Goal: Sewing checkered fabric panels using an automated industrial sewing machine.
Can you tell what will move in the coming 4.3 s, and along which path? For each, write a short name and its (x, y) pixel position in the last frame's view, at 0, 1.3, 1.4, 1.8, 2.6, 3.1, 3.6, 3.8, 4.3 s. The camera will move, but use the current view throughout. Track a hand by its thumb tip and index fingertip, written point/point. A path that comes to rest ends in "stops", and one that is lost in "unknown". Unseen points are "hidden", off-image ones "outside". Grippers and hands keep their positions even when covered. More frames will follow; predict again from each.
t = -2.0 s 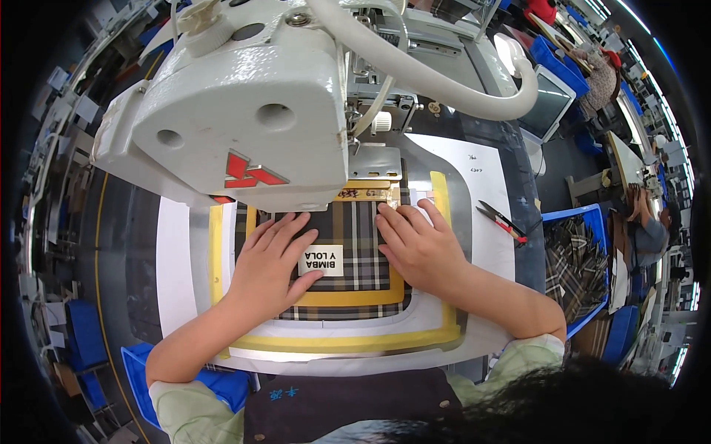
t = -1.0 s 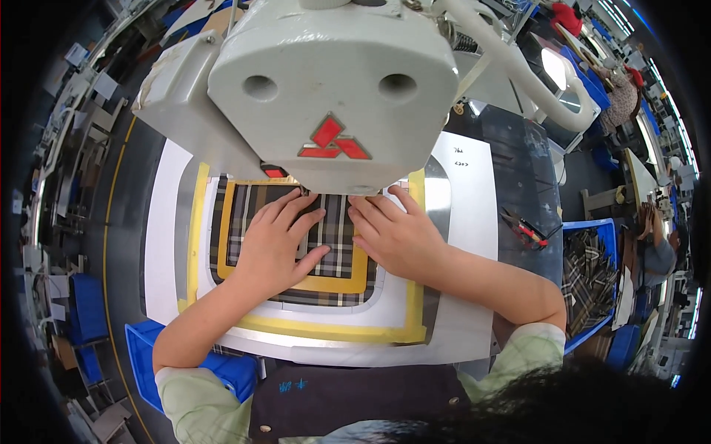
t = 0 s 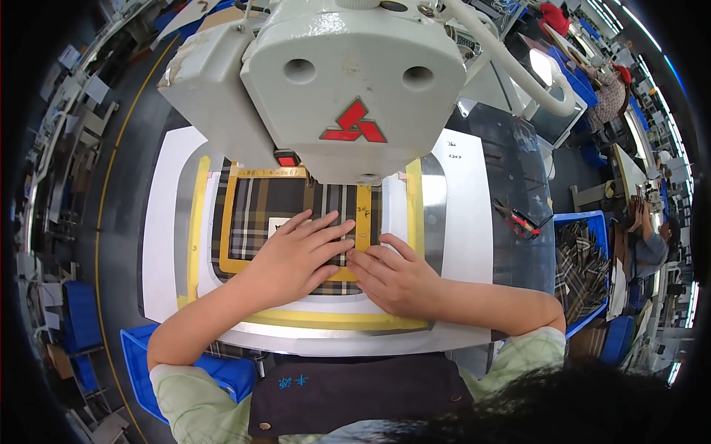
plaid fabric panel with sewn label pocket: (298, 225) (275, 183) (265, 177) (254, 178) (281, 177) (338, 156) (354, 142) (379, 170) (398, 296)
white rounded strip: hidden (355, 331) (355, 331) (355, 331) (366, 325) (342, 323) (301, 346) stops
left hand: (331, 266)/(346, 243) (329, 234)/(330, 197) (329, 228)/(329, 190) (321, 222)/(318, 186) (350, 341)/(375, 321) (333, 341)/(363, 325) (305, 308)/(326, 293) (294, 298)/(310, 282) (350, 247)/(358, 232)
right hand: (368, 282)/(353, 263) (368, 219)/(359, 203) (366, 211)/(359, 197) (371, 205)/(364, 193) (368, 211)/(375, 175) (414, 213)/(417, 173) (437, 198)/(438, 189) (444, 250)/(449, 245) (424, 402)/(419, 393)

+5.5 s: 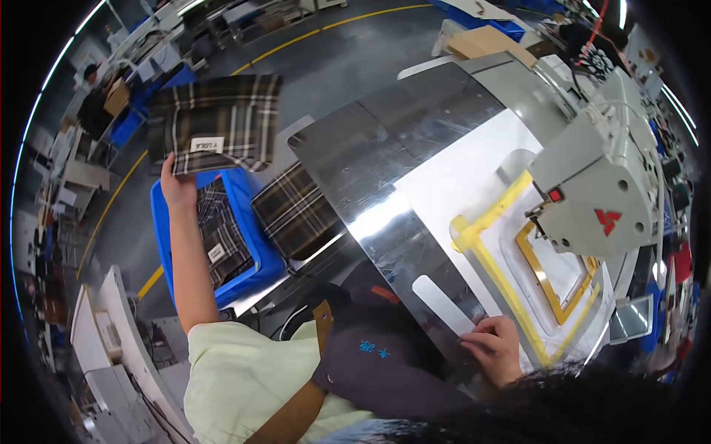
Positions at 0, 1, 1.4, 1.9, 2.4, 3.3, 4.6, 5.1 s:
plaid fabric panel with sewn label pocket: (217, 122) (212, 223) stops
white rounded strip: (444, 307) (548, 317) (546, 284) (552, 270) (554, 276) (572, 279) hidden hidden
left hand: (170, 159)/(176, 151) (484, 324)/(487, 313) (498, 277)/(483, 270) (499, 266)/(486, 255) (492, 282)/(513, 259) (486, 278)/(517, 255) (291, 193)/(283, 188) (306, 217)/(303, 217)
right hand: (463, 347)/(465, 336) (495, 348)/(499, 336) (508, 292)/(511, 287) (537, 256)/(544, 250) (519, 252)/(523, 256) (545, 291)/(552, 303) (519, 299)/(522, 298) (489, 297)/(492, 295)

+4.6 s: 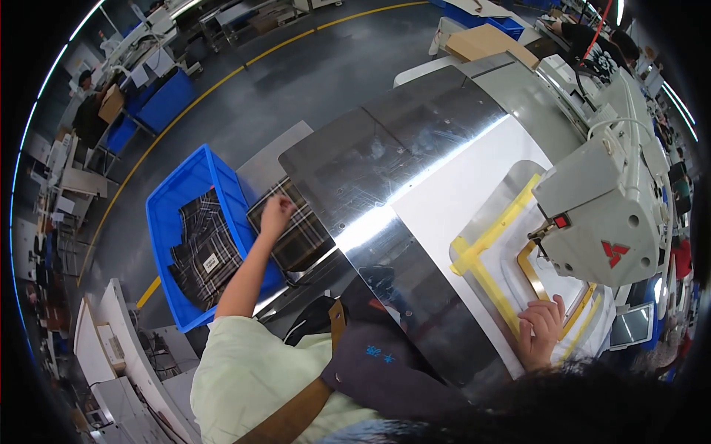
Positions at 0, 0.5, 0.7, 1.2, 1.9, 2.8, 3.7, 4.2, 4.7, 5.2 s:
large plaid fabric panel: (294, 228) (295, 217) (303, 221) (344, 177) (465, 232) (526, 287) (545, 265) (577, 293) stops
left hand: (294, 202)/(286, 197) (310, 225)/(307, 225) (261, 202)/(265, 204) (346, 134)/(347, 139) (484, 219)/(486, 202) (490, 193)/(500, 183) (475, 164)/(482, 161) (467, 269)/(486, 258) (472, 295)/(496, 279) (471, 296)/(491, 284)
right hand: (520, 319)/(523, 317) (490, 316)/(493, 314) (487, 313)/(491, 312) (483, 317)/(486, 316) (473, 294)/(469, 267) (517, 345)/(524, 325) (585, 266)/(587, 266) (532, 346)/(538, 342) (519, 347)/(529, 338) (516, 350)/(527, 342)

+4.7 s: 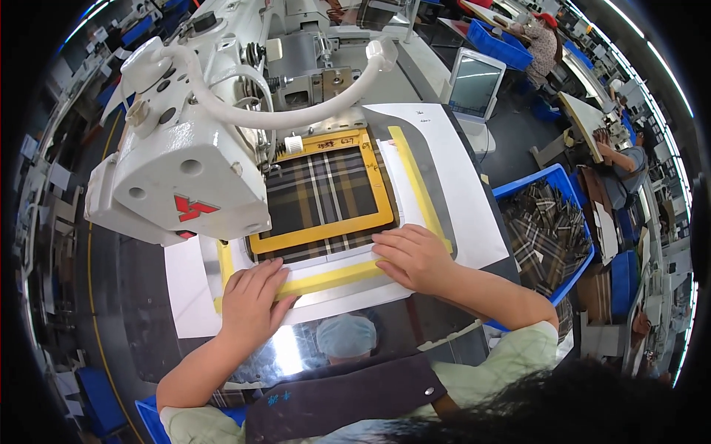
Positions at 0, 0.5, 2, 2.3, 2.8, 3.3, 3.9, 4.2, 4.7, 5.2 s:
small plaid pocket piece with white label: hidden hidden (405, 244) (379, 235) (372, 229) (369, 231) (361, 241) (366, 241) (336, 204) (306, 204)
left hand: (290, 298)/(282, 270) (293, 298)/(287, 275) (337, 257)/(345, 232) (315, 253)/(330, 240) (311, 255)/(317, 257) (304, 254)/(307, 266) (427, 319)/(434, 279) (439, 324)/(445, 278) (308, 319)/(316, 302) (244, 207)/(249, 185)
right hand: (380, 263)/(376, 249) (384, 266)/(380, 251) (437, 220)/(428, 213) (393, 204)/(386, 198) (380, 199)/(373, 190) (374, 200)/(370, 190) (374, 209)/(371, 201) (374, 210)/(371, 201) (327, 173)/(327, 168) (297, 164)/(296, 161)

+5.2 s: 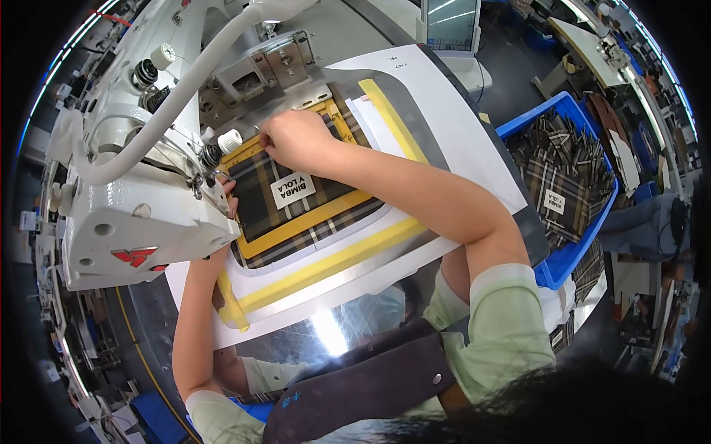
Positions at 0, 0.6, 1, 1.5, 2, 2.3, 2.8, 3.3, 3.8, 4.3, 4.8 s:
small plaid pocket piece with white label: (291, 186) (290, 185) (297, 173) (298, 172) (301, 171) (312, 165) (314, 159) (317, 158) (285, 191) (283, 198) (286, 198)
left hand: (228, 206)/(226, 183) (237, 206)/(236, 183) (247, 215)/(245, 195) (247, 217)/(246, 196) (246, 217)/(251, 198) (247, 216)/(251, 196) (256, 207)/(258, 188) (259, 200)/(260, 181) (225, 213)/(227, 192) (214, 198)/(211, 181) (215, 197)/(209, 182)
right hand: (270, 147)/(269, 145) (277, 183)/(273, 178) (284, 250)/(265, 233) (287, 242)/(269, 230) (291, 241)/(268, 230) unknown

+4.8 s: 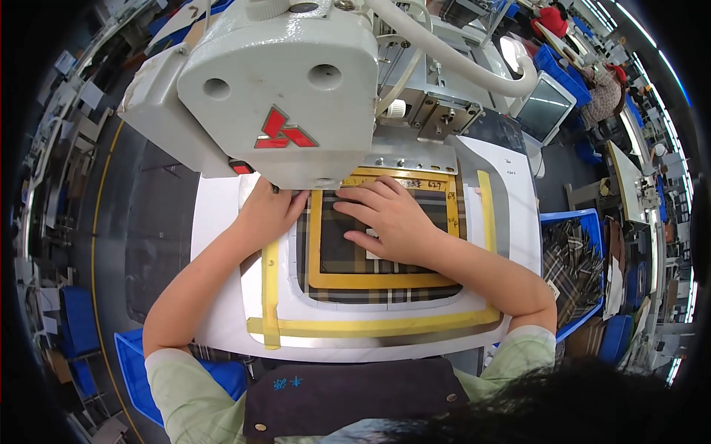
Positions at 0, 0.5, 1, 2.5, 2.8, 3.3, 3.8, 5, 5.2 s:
small plaid pocket piece with white label: (380, 233) (382, 248) stops
red and black thread snips: hidden hidden hidden (461, 244) (461, 199) hidden hidden hidden hidden
left hand: (302, 195)/(300, 177) (317, 202)/(309, 173) (305, 204)/(300, 182) (308, 205)/(306, 193) (310, 206)/(309, 195) (304, 207)/(310, 199) (302, 210)/(307, 200) (284, 223)/(276, 215) (305, 267)/(300, 258)
right hand: (353, 235)/(341, 208) (378, 215)/(373, 165) (386, 227)/(380, 183) (533, 169)/(504, 168) (507, 176)/(491, 172) (455, 201)/(447, 184) (481, 201)/(478, 193) (400, 224)/(404, 205) (400, 231)/(402, 211)

